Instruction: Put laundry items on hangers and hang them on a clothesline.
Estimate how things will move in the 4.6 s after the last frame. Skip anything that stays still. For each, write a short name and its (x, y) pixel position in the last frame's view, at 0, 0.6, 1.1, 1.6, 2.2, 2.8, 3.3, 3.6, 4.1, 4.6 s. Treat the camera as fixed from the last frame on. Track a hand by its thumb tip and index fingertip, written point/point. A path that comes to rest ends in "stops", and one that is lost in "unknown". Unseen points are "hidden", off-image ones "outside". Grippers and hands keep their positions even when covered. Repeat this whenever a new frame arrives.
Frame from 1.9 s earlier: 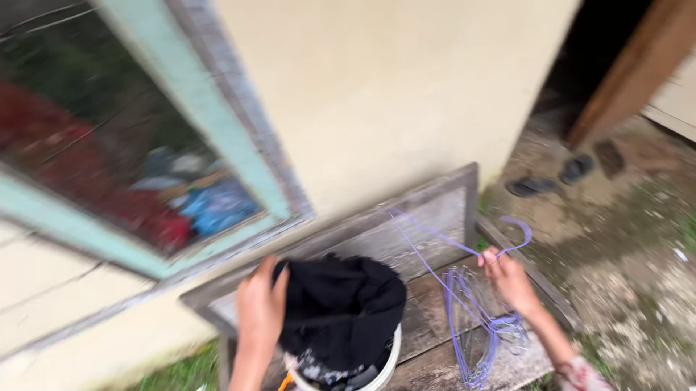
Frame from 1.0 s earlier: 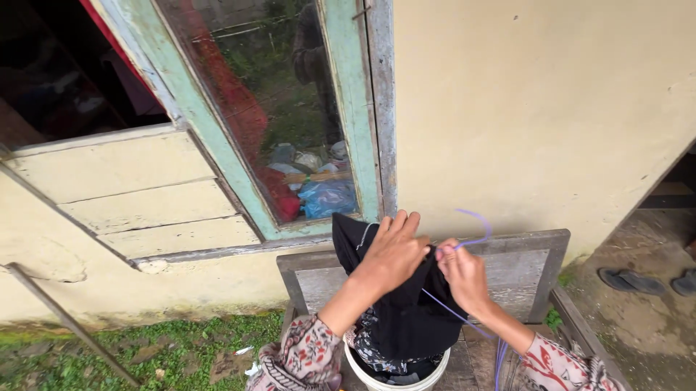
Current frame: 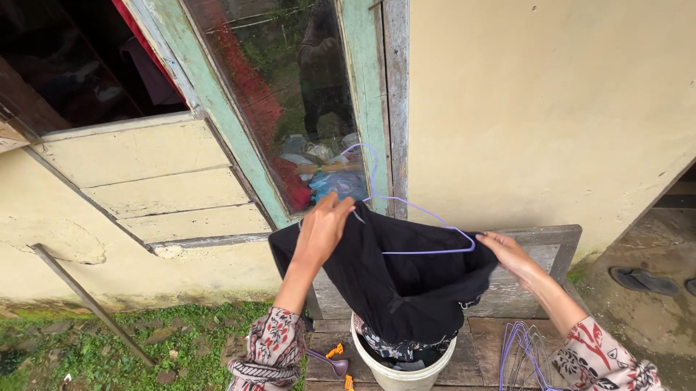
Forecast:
black long-sleeved dress: (394, 277) (399, 287) (400, 294) (400, 268) (400, 285) (375, 280) (380, 277) (387, 284) (403, 280) (395, 294)
purple wire hanger: (375, 212) (394, 211) (393, 214) (352, 200) (394, 223) (323, 217) (347, 218) (380, 228) (380, 229) (401, 235)
left hand: (350, 209)/(348, 204) (372, 231)/(374, 222) (380, 232)/(376, 225) (333, 211)/(331, 219) (369, 226)/(366, 228) (302, 227)/(301, 227) (326, 225)/(320, 224) (350, 246)/(356, 231) (382, 243)/(364, 254) (378, 253)/(373, 245)
right hand: (481, 236)/(478, 239) (420, 214)/(424, 225) (395, 217)/(393, 225) (440, 201)/(454, 172) (391, 256)/(380, 238) (430, 243)/(433, 240) (468, 200)/(460, 207) (447, 194)/(442, 206) (359, 293)/(356, 284) (396, 241)/(391, 213)

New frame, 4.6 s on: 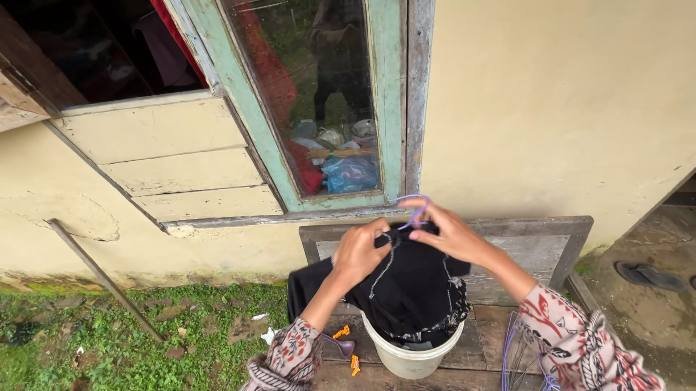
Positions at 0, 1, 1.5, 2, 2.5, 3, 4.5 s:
black long-sleeved dress: (405, 285) (442, 181) (445, 243) (415, 280) (395, 299) (396, 309) (398, 309)
purple wire hanger: (413, 227) (494, 93) (508, 196) (472, 238) (442, 289) (444, 303) (441, 297)
left hand: (389, 244)/(383, 236) (387, 229)/(381, 207) (378, 251)/(366, 244) (362, 261)/(349, 265) (400, 247)/(386, 246) (400, 247)/(390, 234) (400, 243)/(392, 242)
right hand: (407, 232)/(403, 205) (514, 60)/(489, 84) (528, 176)/(514, 184) (485, 223)/(475, 230) (419, 261)/(415, 269) (404, 263)/(401, 265) (429, 269)/(434, 272)

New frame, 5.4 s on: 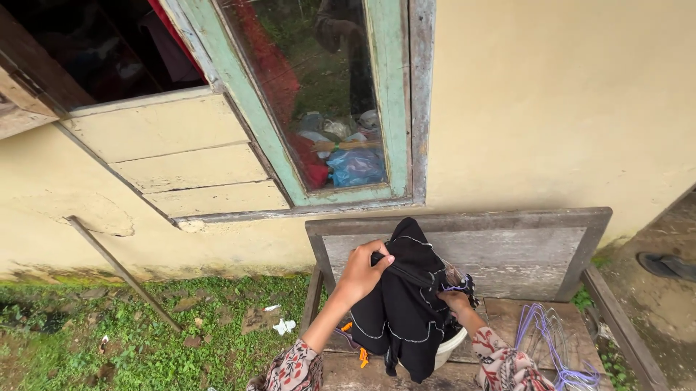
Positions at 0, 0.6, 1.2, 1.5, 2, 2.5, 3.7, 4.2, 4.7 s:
black long-sleeved dress: (405, 302) (436, 259) (417, 226) (415, 227) (403, 227) (420, 233) (531, 147) (548, 142) (511, 168)
purple wire hanger: (442, 289) (449, 171) (405, 134) (386, 138) (389, 165) (407, 142) hidden hidden hidden
left hand: (392, 257)/(385, 256) (391, 212)/(382, 195) (360, 134)/(356, 134) (351, 146)/(346, 143) (349, 173)/(347, 168) (364, 154)/(360, 150) (348, 234)/(339, 230) (291, 218)/(288, 225) (238, 238)/(227, 233)
right hand: (436, 292)/(439, 294) (445, 160)/(451, 177) (482, 192)/(487, 168) (490, 158)/(502, 169) (486, 130)/(471, 147) (430, 141)/(425, 132) unknown

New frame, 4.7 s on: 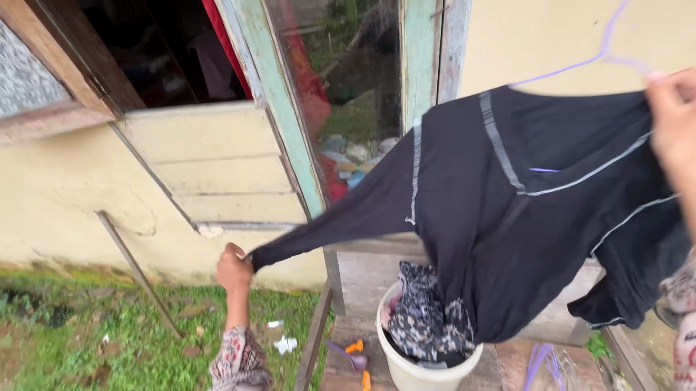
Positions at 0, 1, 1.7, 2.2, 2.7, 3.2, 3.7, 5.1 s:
black long-sleeved dress: (522, 217) (385, 164) (258, 132) (244, 158) (208, 169) (55, 289) outside outside
purple wire hanger: hidden (378, 16) hidden hidden hidden hidden outside hidden
left hand: (252, 256)/(242, 250) (295, 14)/(287, 11) unknown

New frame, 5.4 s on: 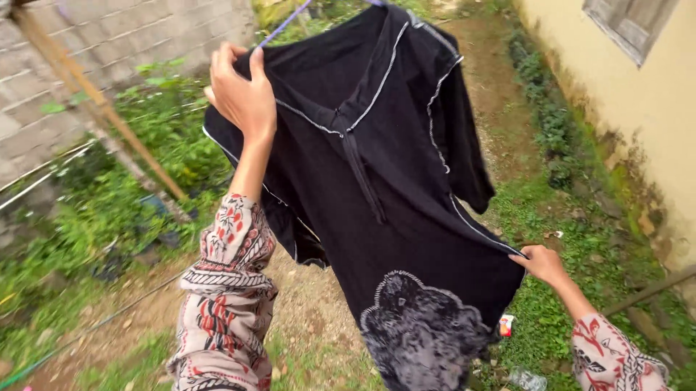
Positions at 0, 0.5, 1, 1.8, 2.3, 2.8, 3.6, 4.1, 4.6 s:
black long-sleeved dress: (386, 217) (398, 125) (392, 62) (413, 29) (429, 25) (446, 1) outside outside outside
purple wire hanger: (315, 9) outside outside outside outside outside outside outside outside
left hand: (258, 49)/(246, 59) outside outside outside (368, 28)/(369, 30) (387, 5)/(386, 9) outside outside outside
right hand: (510, 256)/(521, 261) (486, 225)/(491, 227) outside/(515, 3) outside outside outside outside outside outside

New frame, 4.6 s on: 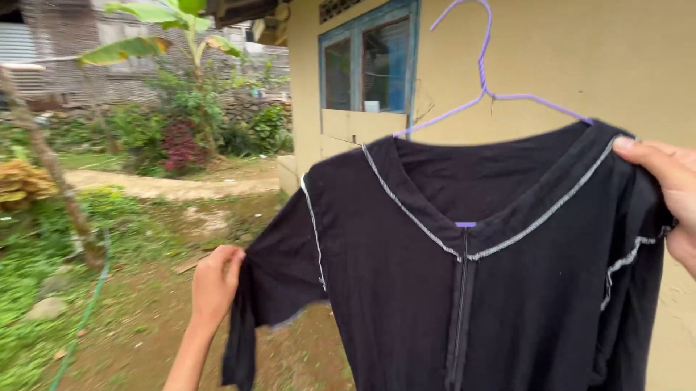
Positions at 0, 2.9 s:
black long-sleeved dress: (468, 282) (534, 172)
left hand: (241, 251)/(240, 253) (415, 152)/(416, 145)

